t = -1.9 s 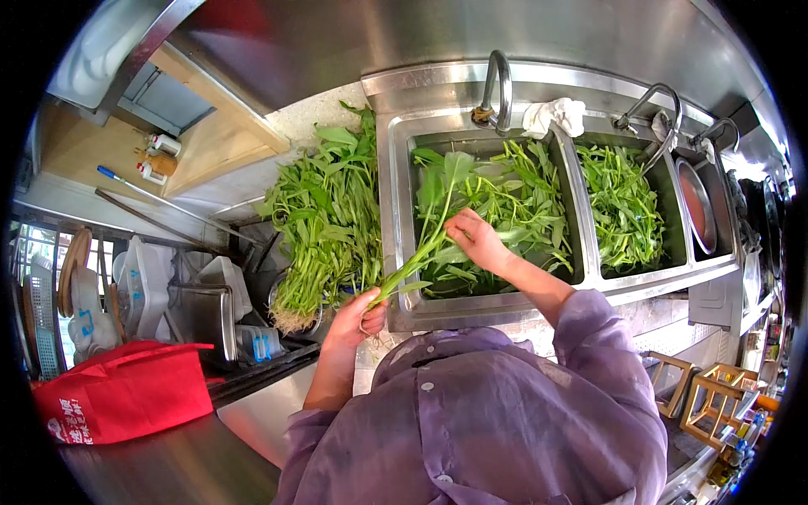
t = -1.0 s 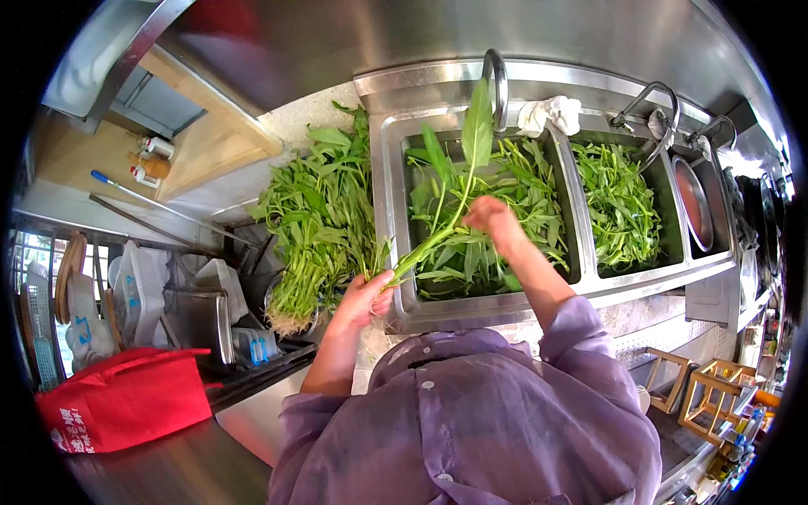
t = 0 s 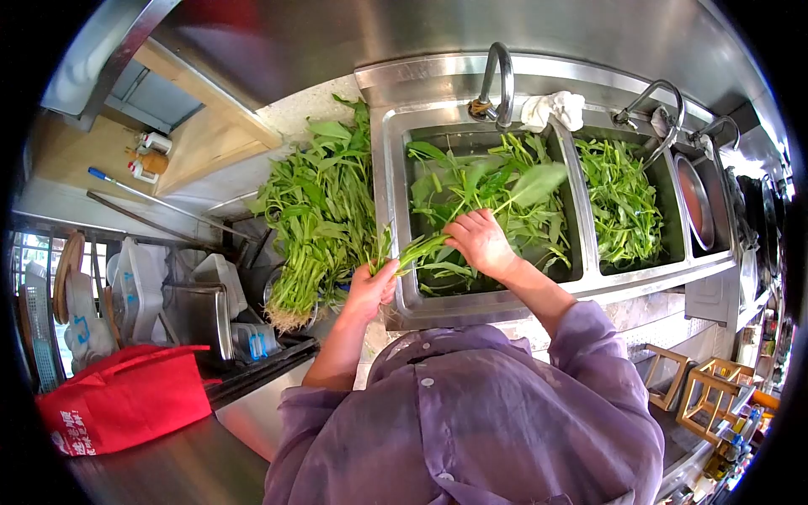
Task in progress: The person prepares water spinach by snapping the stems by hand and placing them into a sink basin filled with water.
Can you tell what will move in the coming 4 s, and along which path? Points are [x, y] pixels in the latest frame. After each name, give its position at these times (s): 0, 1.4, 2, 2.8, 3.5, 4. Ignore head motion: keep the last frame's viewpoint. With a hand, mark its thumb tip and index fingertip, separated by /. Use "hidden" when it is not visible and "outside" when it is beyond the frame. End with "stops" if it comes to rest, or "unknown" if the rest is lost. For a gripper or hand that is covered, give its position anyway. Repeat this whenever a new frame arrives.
water spinach bunch with roots: [427, 246] [404, 250] [367, 259] [307, 314] hidden hidden
left hand: [395, 263]/[394, 270] [413, 262]/[410, 267] [373, 257]/[377, 261] [315, 306]/[314, 307] [369, 279]/[364, 281] [368, 270]/[360, 272]
right hand: [450, 244]/[455, 233] [461, 221]/[457, 202] [463, 208]/[464, 203] [492, 215]/[488, 199] [449, 236]/[451, 215] [459, 242]/[462, 225]

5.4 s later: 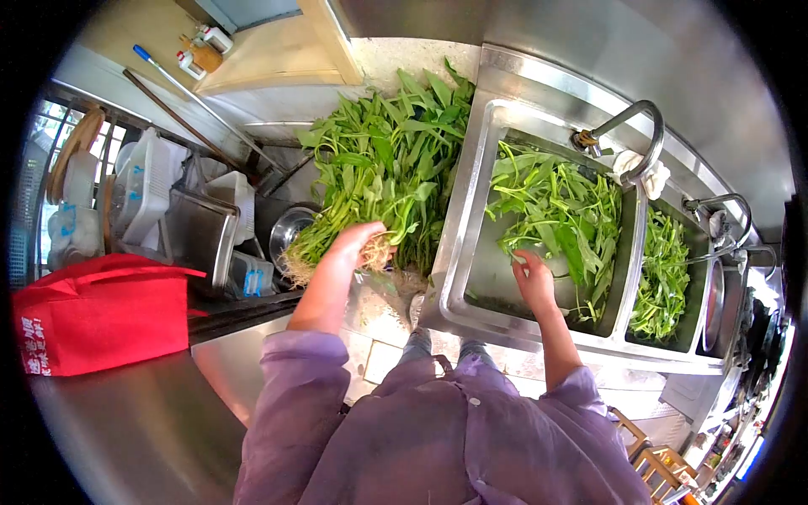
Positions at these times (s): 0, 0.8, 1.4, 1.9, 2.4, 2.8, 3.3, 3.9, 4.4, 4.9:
long-stemmed water spinach bunch with roots: [395, 202] [370, 218] [361, 229] [430, 229] [489, 234] [497, 235] [508, 232] [462, 250] [471, 247] [470, 244]
left hand: [385, 227]/[387, 233] [366, 261]/[369, 266] [317, 311]/[325, 314] [400, 273]/[399, 280] [462, 279]/[457, 286] [469, 274]/[465, 281] [476, 279]/[473, 284] [457, 284]/[454, 280] [437, 280]/[435, 284] [353, 306]/[349, 308]
right hand: [513, 265]/[516, 254] [405, 256]/[402, 261] [414, 251]/[394, 229] [483, 266]/[478, 264] [525, 250]/[517, 254] [546, 260]/[546, 247] [507, 269]/[499, 265] [476, 278]/[476, 265] [500, 232]/[499, 233] [569, 231]/[570, 219]

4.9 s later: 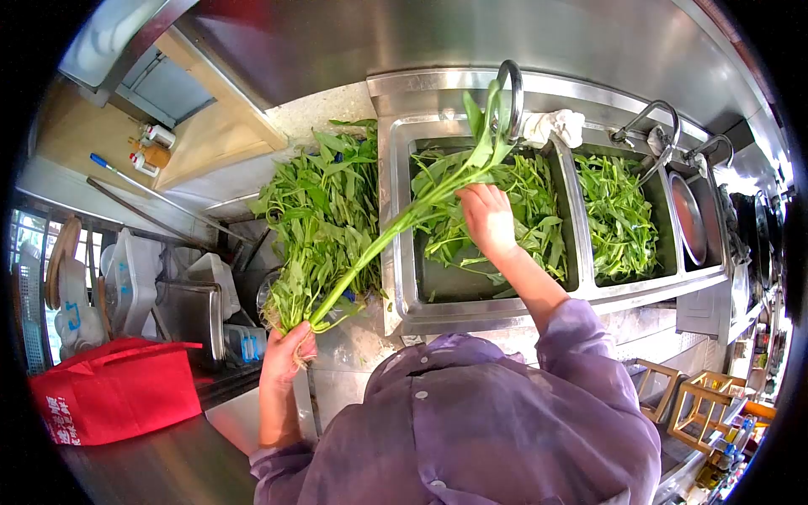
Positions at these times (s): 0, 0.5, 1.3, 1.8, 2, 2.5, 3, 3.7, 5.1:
long-stemmed water spinach bunch with roots: [379, 245] [375, 268] [382, 280] [396, 271] [397, 279] [401, 282] [399, 280] [415, 260] [375, 282]
left hand: [305, 323]/[303, 326] [296, 326]/[293, 333] [311, 321]/[307, 333] [335, 317]/[332, 321] [341, 311]/[338, 313] [358, 316]/[355, 315] [351, 304]/[345, 317] [373, 291]/[365, 306] [368, 289]/[363, 304]
right hand: [469, 203]/[464, 193] [453, 228]/[447, 223] [448, 253]/[448, 251] [478, 233]/[471, 225] [454, 253]/[448, 249] [462, 221]/[458, 225] [446, 255]/[442, 246] [492, 199]/[498, 193] [482, 200]/[467, 208]

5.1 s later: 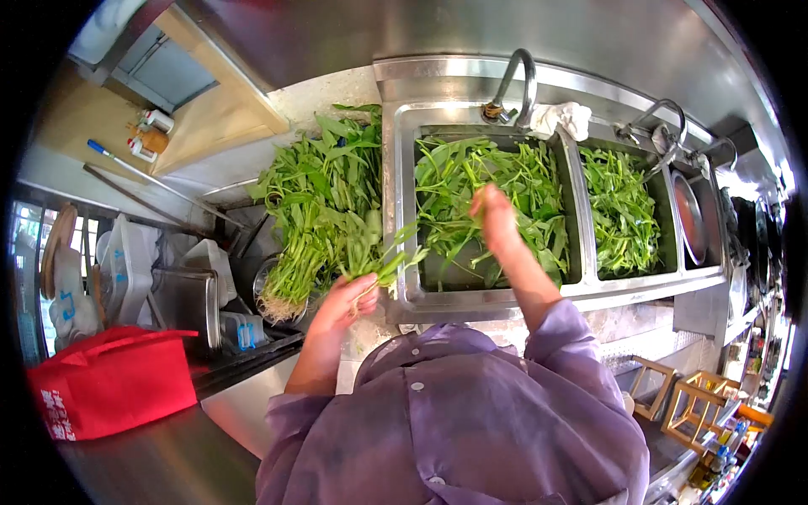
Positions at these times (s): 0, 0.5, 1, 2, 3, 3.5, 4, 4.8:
long-stemmed water spinach bunch with roots: [379, 268] [324, 335] [402, 450] outside hidden hidden hidden hidden
leafy water spinach bunch with roots: hidden hidden hidden hidden [336, 237] [328, 217] [262, 187] [426, 169]
left hand: [373, 275]/[367, 290] [332, 343]/[336, 348] [412, 456]/[409, 451] [414, 470]/[408, 469] [356, 267]/[354, 275] [337, 263]/[331, 269] [224, 235]/[222, 246] [389, 241]/[397, 252]
right hand: [490, 187]/[475, 195] [476, 249]/[492, 220] [486, 250]/[489, 232] [503, 239]/[506, 220] [466, 247]/[474, 232] [485, 246]/[489, 237] [475, 227]/[477, 219] [431, 248]/[419, 234]

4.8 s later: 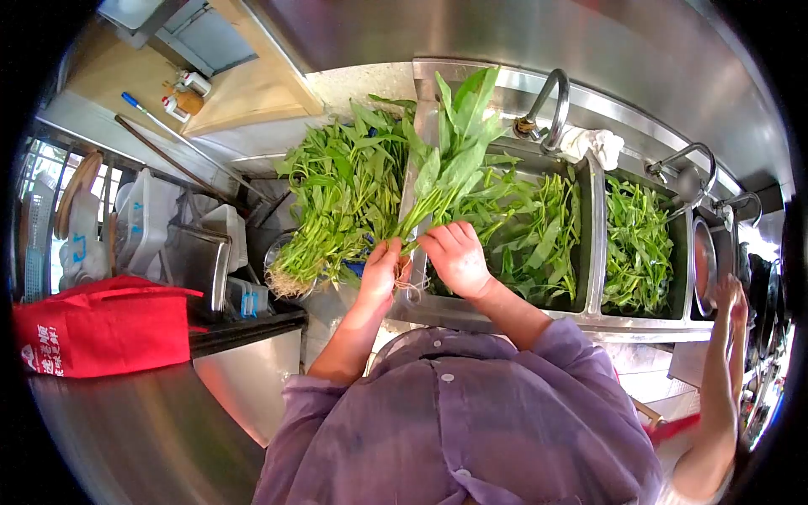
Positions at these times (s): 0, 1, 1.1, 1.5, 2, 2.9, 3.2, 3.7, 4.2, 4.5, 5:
leafy water spinach bunch with roots: [444, 177] [450, 181] [449, 183] [459, 189] [463, 180] [456, 173] [467, 176] [470, 190] [443, 178] [457, 202] [450, 213]
left hand: [398, 240]/[403, 252] [390, 239]/[397, 244] [391, 240]/[397, 244] [399, 240]/[400, 238] [409, 233]/[413, 239] [412, 239]/[422, 246] [421, 240]/[433, 249] [423, 245]/[430, 253] [404, 245]/[408, 251] [421, 254]/[413, 250] [421, 256]/[411, 250]
right hand: [436, 254]/[427, 239] [450, 234]/[451, 232] [450, 235]/[449, 234] [446, 246]/[448, 245] [491, 201]/[491, 202] [508, 224]/[510, 211] [466, 230]/[461, 219] [450, 241]/[446, 230] [498, 211]/[501, 203] [448, 241]/[442, 229] [420, 245]/[417, 239]

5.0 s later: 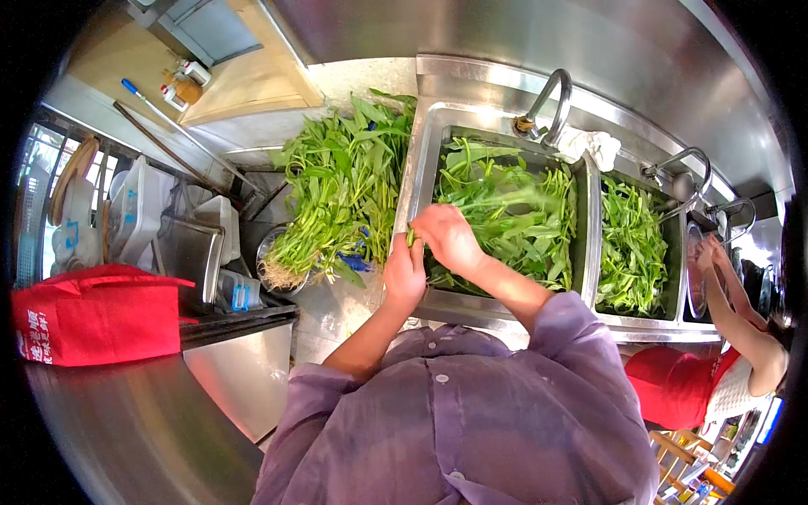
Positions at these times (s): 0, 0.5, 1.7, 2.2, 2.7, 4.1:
leafy water spinach bunch with roots: [452, 205] [376, 167] [420, 186] [431, 183] [443, 177] [417, 221]
left hand: [421, 246]/[411, 241] [354, 251]/[361, 256] [419, 242]/[424, 256] [426, 240]/[432, 244] [390, 259]/[408, 268] [397, 260]/[388, 255]
right hand: [421, 235]/[418, 229] [600, 143]/[591, 132] [465, 246]/[462, 237] [522, 199]/[525, 193] [449, 228]/[440, 214] [465, 196]/[463, 196]

